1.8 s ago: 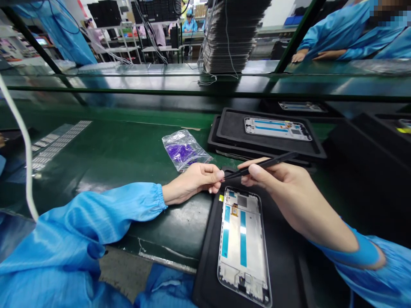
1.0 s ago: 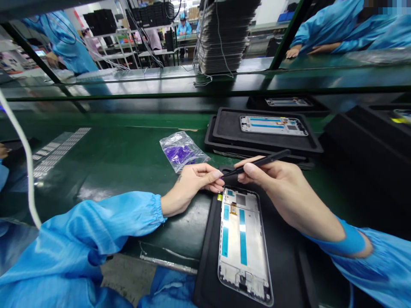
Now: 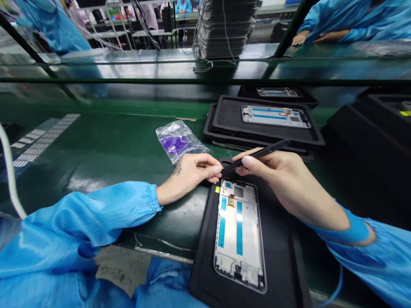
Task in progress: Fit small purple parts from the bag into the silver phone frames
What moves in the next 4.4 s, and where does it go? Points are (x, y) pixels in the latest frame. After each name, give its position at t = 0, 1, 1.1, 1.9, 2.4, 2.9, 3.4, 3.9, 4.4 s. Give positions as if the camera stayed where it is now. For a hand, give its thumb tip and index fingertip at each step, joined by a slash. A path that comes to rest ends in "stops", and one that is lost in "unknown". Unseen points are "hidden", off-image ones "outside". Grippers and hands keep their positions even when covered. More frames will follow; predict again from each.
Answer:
black tweezers: (256, 156) (279, 183) (275, 184) (273, 190) (267, 184) (268, 176) (268, 177) (292, 178) (300, 181)
black foam tray: (249, 240) (249, 240) (249, 240) (249, 240) (249, 240) (249, 240) (249, 240) (249, 240) (254, 248)
left hand: (231, 166)/(221, 170) (240, 290)/(222, 282) (240, 290)/(224, 283) (246, 294)/(232, 287) (244, 289)/(231, 289) (239, 286)/(233, 295) (236, 277)/(225, 287) (208, 222)/(196, 218) (215, 227)/(203, 211)
right hand: (238, 157)/(233, 161) (255, 179)/(248, 179) (254, 181)/(247, 180) (251, 189)/(242, 180) (250, 184)/(241, 176) (250, 178)/(245, 182) (250, 179)/(243, 176) (268, 176)/(261, 170) (280, 175)/(271, 168)

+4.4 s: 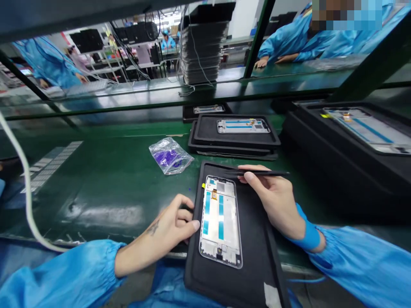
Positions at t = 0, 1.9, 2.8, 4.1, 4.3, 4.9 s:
black tweezers: (258, 174) (267, 179) (262, 172) (237, 170) (238, 169) (240, 170)
black foam tray: (232, 233) (125, 126) stops
silver phone frame: (220, 220) hidden (119, 125) stops
black foam tray: (207, 110) (174, 114) (241, 217) stops
left hand: (201, 220)/(192, 210) (157, 103)/(155, 105) outside/(249, 262) (178, 159)/(179, 162) stops
right hand: (244, 171)/(239, 167) (256, 178)/(248, 180) (245, 172)/(241, 169) (224, 171)/(222, 177) stops

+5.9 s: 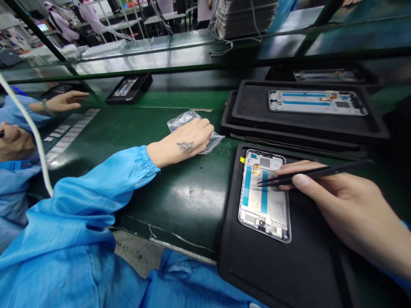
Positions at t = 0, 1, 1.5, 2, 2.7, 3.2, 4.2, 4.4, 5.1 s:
black tweezers: (315, 174) (293, 150) (280, 153) (282, 150) (314, 148) (307, 160) (306, 166) (307, 162) (317, 159)
silver phone frame: (264, 193) (264, 193) (264, 193) (264, 193) (275, 219) (283, 227) (285, 230) (286, 230) (270, 224)
left hand: (207, 138)/(206, 143) (245, 159)/(238, 165) (242, 163)/(237, 171) (238, 156)/(243, 164) (268, 259)/(257, 251) (283, 269)/(271, 275) (282, 264)/(268, 276) (283, 264)/(268, 277) (262, 263)/(250, 262)
right hand: (290, 173)/(275, 176) (268, 151)/(258, 150) (263, 150)/(252, 154) (268, 145)/(256, 154) (290, 147)/(282, 151) (283, 160)/(276, 167) (282, 169)/(273, 165) (282, 165)/(274, 165) (293, 159)/(283, 163)

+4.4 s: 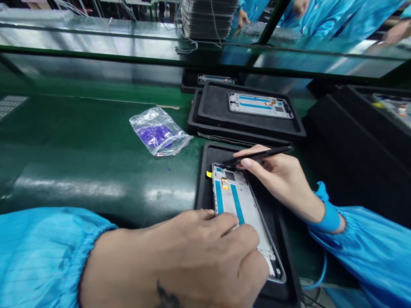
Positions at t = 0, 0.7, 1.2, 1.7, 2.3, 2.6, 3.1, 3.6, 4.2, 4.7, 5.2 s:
black tweezers: (258, 156) (265, 152) (283, 160) (365, 163) (328, 156) (304, 157) (270, 158) (315, 152) outside (259, 192) (269, 192)
black foam tray: (244, 224) (244, 224) (244, 224) (222, 244) (137, 89) (126, 69) (19, 45) stops
silver phone frame: (244, 220) (232, 213) (234, 214) (201, 207) (132, 86) (122, 68) (31, 44) stops
black foam tray: (212, 80) (212, 80) (212, 80) (212, 80) (212, 80) (212, 80) (212, 80) (212, 80) (212, 80) (161, 68) (158, 73)
silver phone frame: (216, 80) (216, 80) (216, 80) (216, 80) (216, 80) (216, 80) (216, 80) (216, 80) (216, 80) (171, 67) (164, 70)
stack of black trays with a phone frame on top: (247, 114) (247, 114) (247, 114) (247, 114) (247, 114) (247, 114) (247, 114) (256, 120) (275, 139) (302, 153) (302, 153)
left hand: (242, 255)/(231, 270) (226, 251)/(217, 253) (201, 218)/(195, 203) (164, 186)/(155, 170) unknown
right hand: (240, 159)/(234, 159) (248, 154)/(241, 157) (268, 158)/(255, 154) (340, 153)/(320, 148) (322, 151)/(302, 149) (299, 156)/(283, 153) (271, 154)/(251, 154) (309, 144)/(294, 148) (330, 265)/(351, 262) (247, 196)/(236, 192) (255, 194)/(242, 186)

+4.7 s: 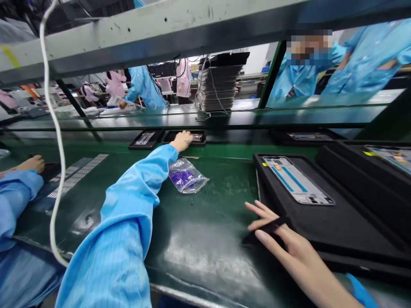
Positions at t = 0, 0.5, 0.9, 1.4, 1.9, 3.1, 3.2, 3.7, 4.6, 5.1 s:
black tweezers: (266, 229) (272, 228) (345, 230) (394, 268) (267, 165) (232, 165) (234, 164) (235, 166) (234, 170) (232, 170)
black foam tray: (185, 138) (183, 139) (201, 152) (240, 282) (233, 241) stops
silver phone frame: (191, 137) (187, 137) (205, 140) (234, 233) (227, 223) stops
left hand: (196, 147)/(195, 140) (181, 150)/(182, 144) (206, 172)/(203, 168) (297, 296)/(278, 281) (204, 176)/(207, 180) (194, 179)/(195, 183) (197, 177)/(197, 182) (194, 187)/(195, 192) (209, 181)/(207, 183) (214, 182)/(212, 183)
right hand: (254, 230)/(250, 232) (259, 227)/(252, 224) (308, 223)/(291, 219) (355, 245)/(331, 237) (249, 163)/(245, 165) (220, 166)/(219, 171) (222, 166)/(223, 176) (222, 168)/(229, 184) (219, 172)/(222, 181) (219, 171)/(220, 178)

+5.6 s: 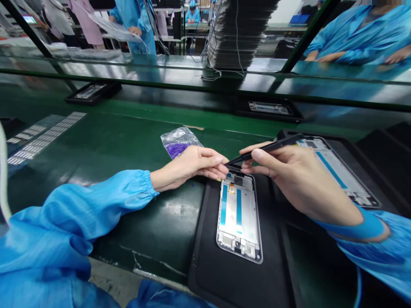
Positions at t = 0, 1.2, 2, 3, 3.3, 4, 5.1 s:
black tweezers: (265, 150) (280, 145) (258, 153) (253, 162) (252, 164) stops
silver phone frame: (239, 215) (239, 215) (241, 205) (251, 228) (252, 229) (250, 229) (260, 228)
left hand: (229, 157)/(228, 164) (238, 265)/(232, 231) (231, 233)/(230, 227) (248, 279)/(253, 255) (252, 289)/(257, 261) (243, 278)/(255, 264) (242, 269)/(255, 253)
right hand: (248, 149)/(244, 160) (258, 146)/(255, 156) (247, 150)/(244, 157) (238, 166)/(239, 172) (236, 169)/(237, 175) (237, 172)/(238, 179) (239, 170)/(235, 171)

